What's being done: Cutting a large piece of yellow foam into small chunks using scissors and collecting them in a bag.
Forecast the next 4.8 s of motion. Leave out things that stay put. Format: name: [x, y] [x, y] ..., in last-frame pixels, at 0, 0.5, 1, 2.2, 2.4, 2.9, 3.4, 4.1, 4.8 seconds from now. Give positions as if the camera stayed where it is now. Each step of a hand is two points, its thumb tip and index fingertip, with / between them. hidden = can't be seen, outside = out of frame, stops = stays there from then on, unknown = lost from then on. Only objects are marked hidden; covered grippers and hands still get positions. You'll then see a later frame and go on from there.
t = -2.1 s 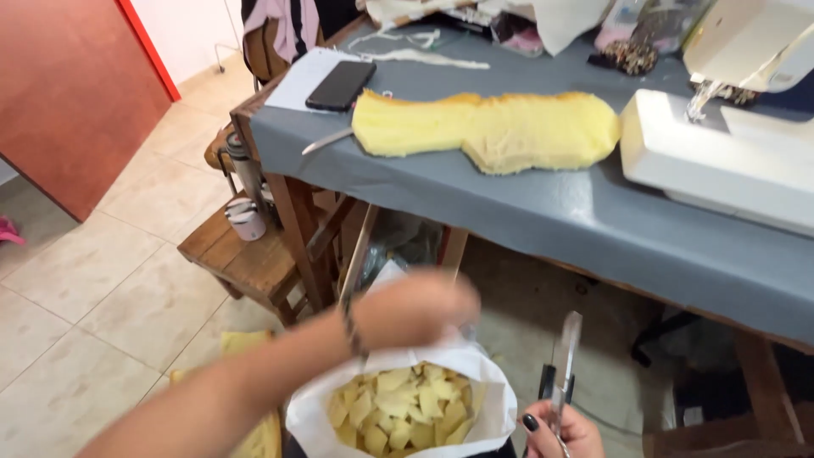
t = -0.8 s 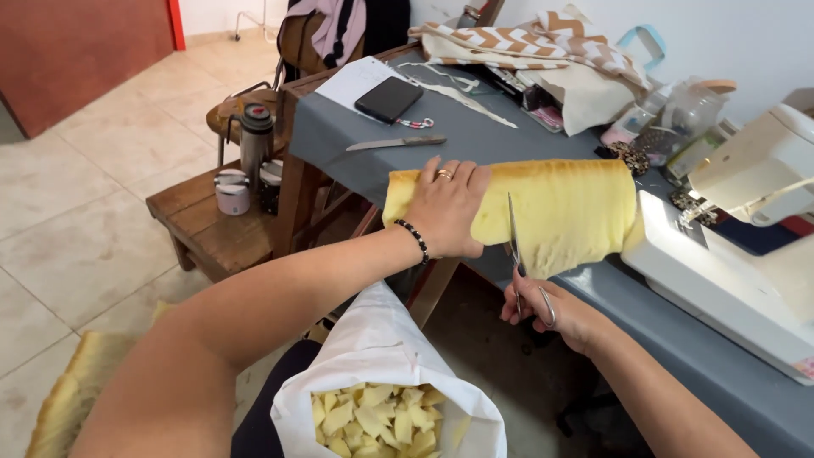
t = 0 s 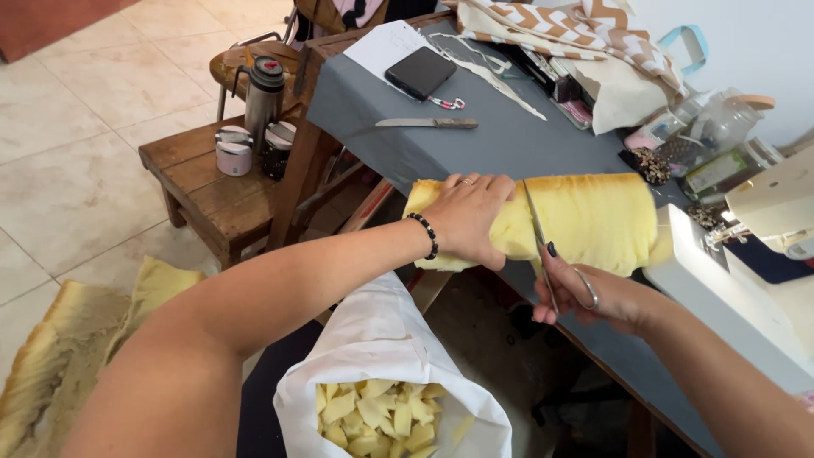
metal scissors: [541, 244] [530, 230] [544, 170] outside outside outside outside outside outside
long yellow foam sheet: [541, 223] [537, 212] [569, 205] hidden hidden hidden hidden hidden hidden
hand-sized yellow foam slab: hidden hidden [451, 196] outside outside outside outside outside outside
left hand: [496, 264]/[505, 207] [476, 254]/[494, 199] [469, 244]/[488, 176] outside/[370, 446] outside/[376, 446] [366, 457]/[368, 433] outside/[385, 440] outside/[379, 434] outside/[375, 430]
right hand: [541, 243]/[541, 311] [528, 239]/[536, 282] [535, 204]/[546, 224] outside outside outside outside outside outside

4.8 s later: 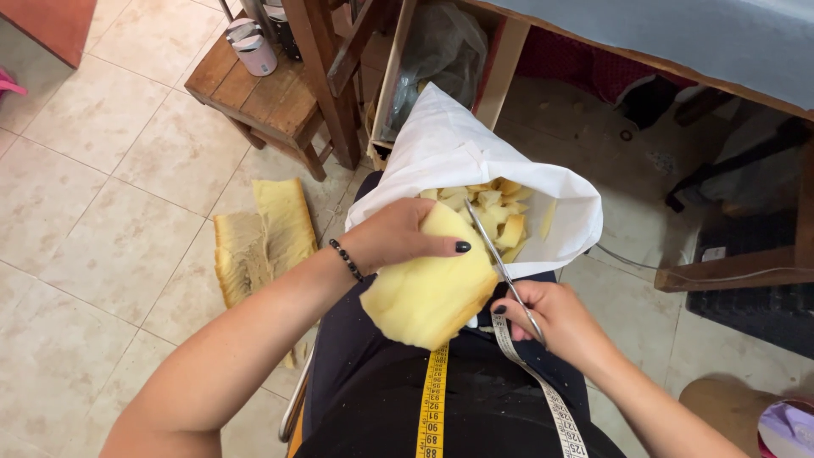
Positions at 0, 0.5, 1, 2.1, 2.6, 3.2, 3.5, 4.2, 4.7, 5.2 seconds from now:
metal scissors: [501, 267] [502, 276] [524, 274] [506, 286] [507, 268] [501, 275] [499, 270] [500, 285] [499, 275] [500, 292]
hand-sized yellow foam slab: [430, 280] [422, 291] [405, 284] [419, 290] [413, 281] [426, 281] [418, 281] [429, 286] [418, 287] [422, 282]
left hand: [462, 248]/[450, 231] [463, 271]/[454, 255] [434, 254]/[438, 244] [445, 258]/[453, 251] [440, 247]/[439, 238] [439, 237]/[443, 231] [431, 236]/[428, 229] [450, 253]/[439, 236] [443, 257]/[436, 237] [437, 262]/[432, 232]
right hand: [494, 302]/[514, 325] [496, 316]/[525, 319] [517, 320]/[534, 325] [503, 334]/[528, 321] [505, 309]/[531, 328] [487, 307]/[509, 311] [498, 307]/[519, 327] [488, 310]/[515, 324] [502, 316]/[520, 335] [494, 335]/[517, 324]

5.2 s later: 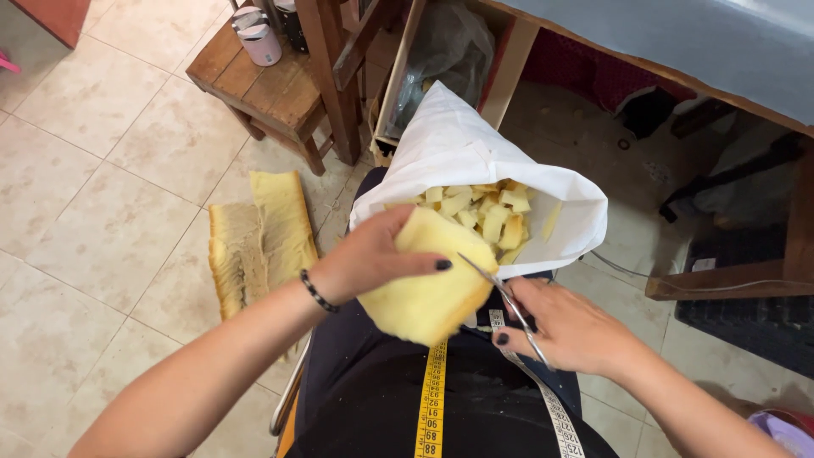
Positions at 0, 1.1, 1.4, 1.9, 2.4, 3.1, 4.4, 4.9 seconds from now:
metal scissors: [502, 291] [501, 298] [494, 280] [513, 277] [494, 291] [492, 283] [511, 289] [506, 293]
hand-sized yellow foam slab: [427, 277] [427, 276] [435, 274] [419, 265] [438, 270] [443, 283] [414, 265] [419, 269]
left hand: [444, 257]/[438, 228] [438, 264]/[428, 221] [449, 254]/[426, 223] [428, 242]/[403, 213] [444, 246]/[423, 217] [460, 251]/[436, 229] [413, 271]/[406, 226] [408, 272]/[408, 245]
right hand: [495, 333]/[518, 323] [493, 333]/[515, 330] [487, 310]/[508, 331] [515, 317]/[524, 331] [483, 320]/[499, 337] [484, 310]/[498, 332] [495, 325]/[501, 331] [500, 323]/[507, 347]

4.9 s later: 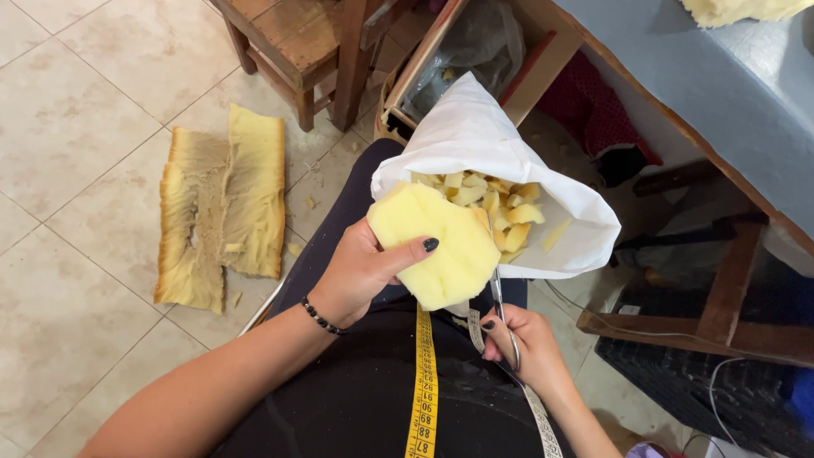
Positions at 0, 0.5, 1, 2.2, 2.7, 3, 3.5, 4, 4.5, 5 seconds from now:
metal scissors: [497, 290] [505, 291] [505, 282] [501, 293] [503, 288] [504, 280] [522, 284] [504, 276] [543, 265] [527, 216]
hand-sized yellow foam slab: [436, 244] [439, 249] [444, 243] [453, 269] [466, 271] [458, 274] [449, 281] [437, 282] [445, 276] [423, 275]
left hand: [429, 244]/[427, 219] [432, 250]/[441, 218] [448, 231]/[445, 215] [446, 269]/[460, 240] [493, 255]/[503, 226] [487, 245]/[493, 236] [481, 218]/[489, 213] [473, 236]/[486, 233] [476, 214]/[482, 210] [461, 242]/[462, 203]
right hand: [486, 317]/[486, 340] [504, 324]/[503, 335] [491, 307]/[500, 335] [484, 324]/[492, 331] [487, 313]/[520, 322] [491, 313]/[529, 322] [507, 333]/[547, 329] [508, 315]/[518, 347] [509, 295]/[512, 245] [498, 246]/[500, 243]

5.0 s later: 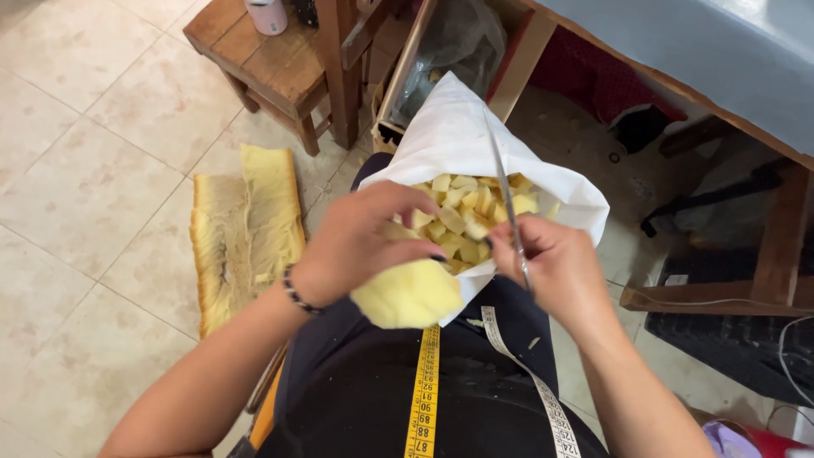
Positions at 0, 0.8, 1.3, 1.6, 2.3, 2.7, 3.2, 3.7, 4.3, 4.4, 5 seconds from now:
metal scissors: [510, 210] [739, 234] [688, 249] [542, 265] [499, 308] [490, 291] [508, 284] [490, 288] [508, 296] [502, 295] [498, 282]
hand-sized yellow foam slab: [407, 286] [622, 192] [569, 227] [479, 266] [418, 269] [439, 282] [427, 279] [444, 293] [432, 292] [437, 298] [440, 295]
white fabric bag of foam chunks: [478, 178] [463, 188] [466, 194] [481, 182] stops
left hand: [440, 248]/[434, 210] [442, 255]/[454, 233] [470, 324]/[463, 308] [488, 326]/[480, 211] [436, 266]/[417, 213] [458, 265]/[432, 229] [445, 256]/[443, 233] [467, 264]/[465, 249] [450, 256]/[453, 253] [462, 263]/[454, 269] [455, 260]/[451, 256]
right hand: [485, 244]/[489, 241] [649, 242]/[645, 239] [609, 277]/[615, 271] [516, 294]/[522, 293] [487, 359]/[479, 320] [478, 327]/[494, 345] [507, 326]/[518, 337] [480, 325]/[487, 335] [504, 334]/[518, 333] [496, 342]/[508, 327] [493, 317]/[513, 348]

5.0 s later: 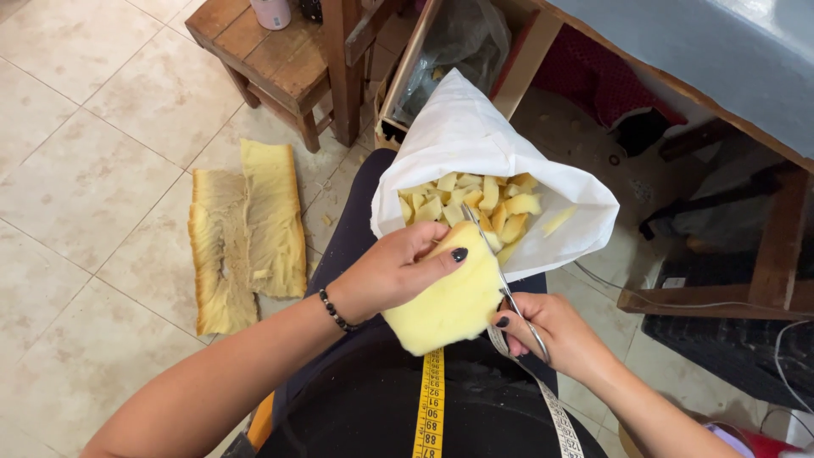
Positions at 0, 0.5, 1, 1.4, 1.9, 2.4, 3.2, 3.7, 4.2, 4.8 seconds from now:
metal scissors: [501, 280] [506, 294] [502, 283] [516, 284] [495, 284] [497, 284] [493, 285] [513, 292] [491, 293] [509, 302]
hand-sized yellow foam slab: [444, 291] [426, 291] [430, 291] [415, 282] [428, 287] [422, 287] [438, 286] [433, 268] [443, 286] [432, 266]
left hand: [460, 256]/[455, 253] [455, 263]/[465, 255] [461, 266]/[455, 265] [442, 269]/[449, 253] [460, 268]/[457, 260] [456, 268]/[452, 249] [456, 262]/[444, 256] [455, 271]/[435, 230] [466, 269]/[451, 248] [442, 268]/[432, 221]
right hand: [495, 314]/[514, 346] [503, 344]/[518, 327] [498, 318]/[510, 335] [520, 336]/[539, 338] [496, 327]/[504, 336] [498, 330]/[521, 344] [488, 319]/[496, 334] [511, 341]/[529, 339] [485, 324]/[490, 340] [514, 346]/[517, 346]

